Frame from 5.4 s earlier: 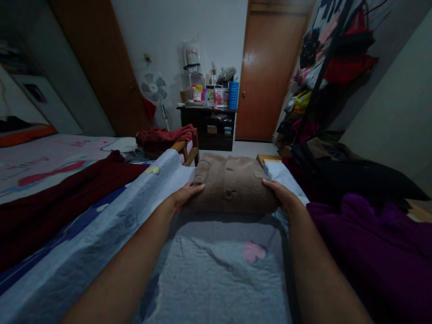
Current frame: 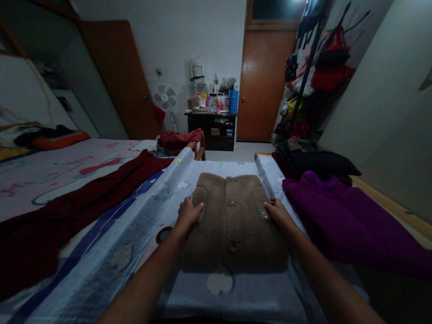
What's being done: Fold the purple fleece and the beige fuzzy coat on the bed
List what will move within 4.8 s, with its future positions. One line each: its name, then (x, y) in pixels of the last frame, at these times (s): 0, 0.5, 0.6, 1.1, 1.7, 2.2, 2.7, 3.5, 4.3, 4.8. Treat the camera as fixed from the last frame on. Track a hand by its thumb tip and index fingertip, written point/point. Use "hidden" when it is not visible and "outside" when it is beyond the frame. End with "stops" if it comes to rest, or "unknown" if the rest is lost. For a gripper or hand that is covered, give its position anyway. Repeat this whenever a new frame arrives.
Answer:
left hand: (205, 204)/(198, 198) (233, 209)/(229, 198) (232, 209)/(228, 198) (230, 198)/(229, 186) (229, 187)/(235, 178) (231, 202)/(236, 193) (232, 206)/(233, 195) (232, 206)/(233, 196) (234, 205)/(233, 195) (235, 196)/(234, 186)

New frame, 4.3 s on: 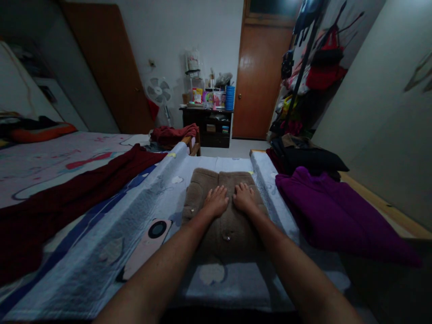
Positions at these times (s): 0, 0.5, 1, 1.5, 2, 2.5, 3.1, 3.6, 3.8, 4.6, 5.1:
left hand: (228, 199)/(227, 190) (229, 190)/(228, 181) (228, 194)/(227, 188) (227, 218)/(228, 206) (227, 220)/(227, 206) (222, 225)/(220, 210) (210, 212)/(208, 199) (209, 213)/(207, 199) (216, 208)/(212, 198) (221, 210)/(216, 199) (218, 209)/(215, 198)
right hand: (234, 194)/(236, 186) (231, 197)/(236, 186) (235, 196)/(236, 188) (230, 212)/(227, 206) (232, 218)/(228, 208) (237, 224)/(236, 211) (219, 208)/(219, 197) (223, 204)/(224, 196) (225, 200)/(223, 197) (216, 187)/(219, 178) (250, 186)/(253, 180)

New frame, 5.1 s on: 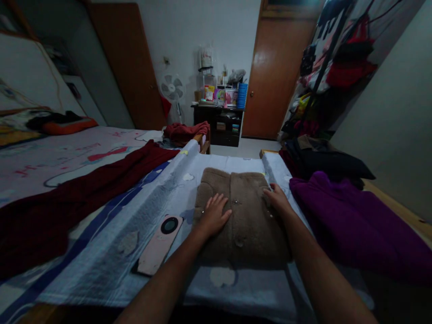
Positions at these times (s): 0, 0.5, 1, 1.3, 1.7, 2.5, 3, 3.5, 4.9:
beige fuzzy coat: (238, 214) (237, 216) (238, 214) (237, 214) (239, 201) (241, 147) (240, 157) hidden (235, 214)
left hand: (229, 210)/(226, 199) (206, 196)/(203, 195) unknown
right hand: (263, 188)/(266, 182) (267, 201)/(263, 205) (267, 200)/(260, 205) (267, 200)/(260, 203) (270, 191)/(262, 193) (261, 155)/(263, 148) (261, 177)/(265, 163) unknown

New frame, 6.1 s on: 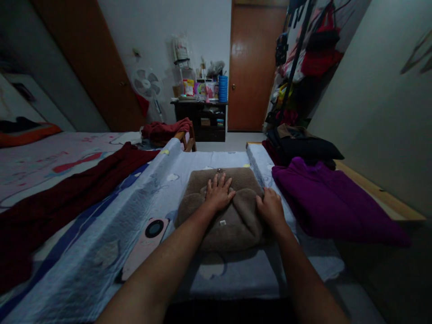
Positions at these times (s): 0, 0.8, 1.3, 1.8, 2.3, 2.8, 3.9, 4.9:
left hand: (235, 192)/(231, 179) (239, 193)/(233, 179) (229, 194)/(225, 179) (219, 177)/(216, 170) (207, 174)/(200, 171) (223, 180)/(222, 171) (224, 181)/(220, 170) (207, 216)/(210, 202)
right hand: (257, 196)/(259, 188) (255, 192)/(252, 189) (230, 175)/(228, 170) (227, 179)/(227, 171) (227, 179)/(228, 171) (229, 175)/(228, 169) (236, 174)/(244, 171) (239, 214)/(238, 199)

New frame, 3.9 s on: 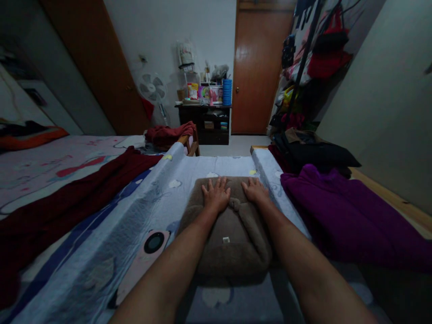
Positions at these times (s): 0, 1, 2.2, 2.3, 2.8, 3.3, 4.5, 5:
left hand: (229, 189)/(225, 177) (211, 230)/(214, 215) (218, 258)/(218, 259) (216, 262)/(218, 261) (223, 223)/(217, 206) (219, 232)/(213, 212) (193, 224)/(198, 226) (188, 257)/(187, 251)
right hand: (242, 182)/(250, 178) (247, 228)/(244, 210) (251, 252)/(249, 254) (253, 257)/(250, 257) (236, 219)/(237, 203) (241, 229)/(245, 210) (255, 202)/(256, 201) (251, 204)/(258, 189)

